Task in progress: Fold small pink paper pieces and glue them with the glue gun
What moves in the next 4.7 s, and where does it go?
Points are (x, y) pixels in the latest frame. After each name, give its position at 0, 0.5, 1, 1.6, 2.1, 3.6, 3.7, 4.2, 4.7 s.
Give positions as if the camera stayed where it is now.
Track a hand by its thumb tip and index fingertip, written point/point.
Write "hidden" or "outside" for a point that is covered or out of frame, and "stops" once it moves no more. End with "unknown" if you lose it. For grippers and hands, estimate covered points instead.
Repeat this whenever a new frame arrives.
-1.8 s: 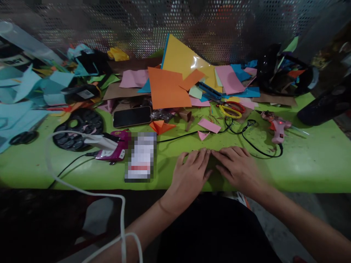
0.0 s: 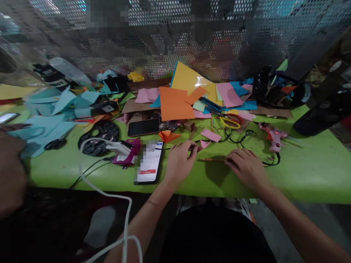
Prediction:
small folded pink paper: (205, 144) (203, 142) (204, 139) (216, 125) (224, 123) (220, 126) stops
left hand: (196, 149)/(197, 150) (199, 142)/(199, 141) (206, 139)/(203, 140) (219, 126)/(211, 121) (228, 126)/(228, 125) (221, 125)/(222, 125) (221, 126)/(222, 125) stops
right hand: (226, 161)/(226, 160) (212, 142)/(209, 143) (213, 139)/(208, 139) (220, 131)/(221, 128) (229, 124)/(228, 127) (223, 127)/(225, 129) stops

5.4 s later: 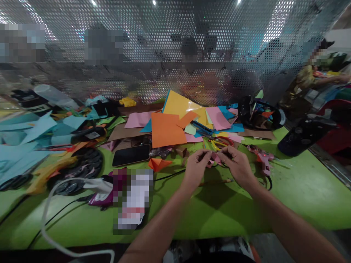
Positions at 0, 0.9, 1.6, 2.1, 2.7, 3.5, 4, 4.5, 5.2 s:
right hand: (218, 153)/(220, 158) (219, 156)/(214, 149) (217, 155)/(220, 154) stops

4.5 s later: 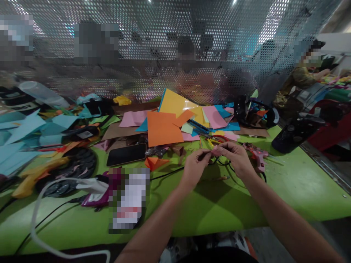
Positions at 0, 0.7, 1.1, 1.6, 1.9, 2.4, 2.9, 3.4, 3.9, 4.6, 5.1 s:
small folded pink paper: (213, 152) (214, 151) (214, 152) (213, 152) (214, 152) (213, 152) (213, 152) (213, 152) (211, 151) (208, 154) (192, 142)
left hand: (212, 154)/(214, 153) (213, 155)/(214, 154) (213, 156)/(215, 154) (214, 156)/(216, 156) (214, 156)/(216, 156) (213, 155)/(214, 154) (213, 156)/(214, 155) (213, 155)/(213, 154) (209, 148)/(212, 152) (209, 151)/(206, 150) (194, 143)/(193, 141)
right hand: (216, 148)/(217, 150) (215, 151)/(217, 150) (216, 149)/(218, 151) (216, 150)/(218, 152) (216, 149)/(217, 151) (215, 149)/(217, 151) (216, 149)/(217, 151) (215, 150)/(220, 153) (219, 145)/(218, 148) (211, 154)/(213, 153) (210, 163)/(209, 163)

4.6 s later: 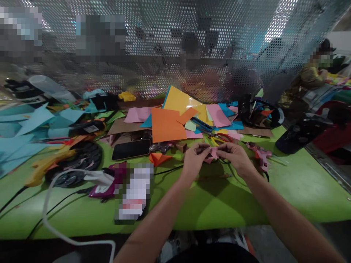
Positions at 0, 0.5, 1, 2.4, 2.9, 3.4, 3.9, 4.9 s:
pink hot glue gun: (263, 155) (263, 155) (263, 155) (263, 155) (264, 155) (257, 142) (231, 144) (226, 150)
small folded pink paper: (212, 151) (196, 139) (214, 152) (205, 151) (203, 147) stops
small folded pink paper: hidden (210, 163) (200, 166) stops
left hand: (213, 149)/(210, 147) (197, 140)/(197, 138) (214, 150)/(210, 149) (210, 151)/(209, 151) (205, 147)/(205, 147) (202, 147)/(201, 148) (199, 148)/(199, 150) (200, 150)/(199, 151)
right hand: (215, 152)/(216, 150) (213, 160)/(212, 160) (217, 150)/(219, 152) (232, 151)/(232, 149) (258, 158)/(266, 159) (250, 147)/(253, 145) (229, 153)/(225, 154) (222, 157)/(223, 159)

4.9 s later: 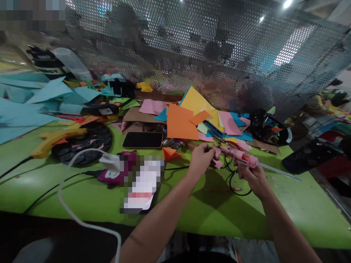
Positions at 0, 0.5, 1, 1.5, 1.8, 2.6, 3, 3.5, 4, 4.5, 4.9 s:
small folded pink paper: (216, 152) (216, 152) (216, 152) (216, 151) (216, 151) (215, 150) (211, 146) (213, 149) (214, 150) (217, 152) (217, 152)

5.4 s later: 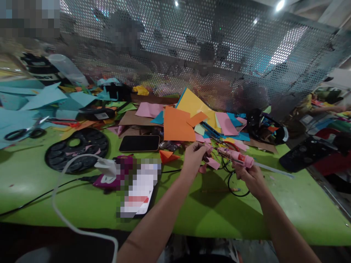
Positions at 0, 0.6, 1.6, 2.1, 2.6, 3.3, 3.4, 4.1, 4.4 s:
pink hot glue gun: (239, 159) (272, 154) (267, 165) (271, 171) stops
small folded pink paper: (208, 147) (206, 141) (203, 142) (204, 143) (208, 146) (213, 150) (213, 151) (218, 154) (219, 155)
small folded pink paper: (202, 169) (202, 169) (202, 169) (201, 170) (225, 158) stops
left hand: (207, 149)/(208, 151) (207, 144)/(205, 145) (204, 141)/(201, 142) (204, 143)/(202, 143) (208, 146)/(207, 147) (212, 150)/(211, 149) (213, 150)/(213, 150) (218, 154)/(218, 152) (219, 155)/(218, 153)
right hand: (234, 164)/(233, 169) (264, 155)/(263, 158) (259, 166)/(261, 167) (205, 172)/(207, 171) (226, 159)/(232, 159) (224, 156)/(226, 153) (222, 156)/(225, 154) stops

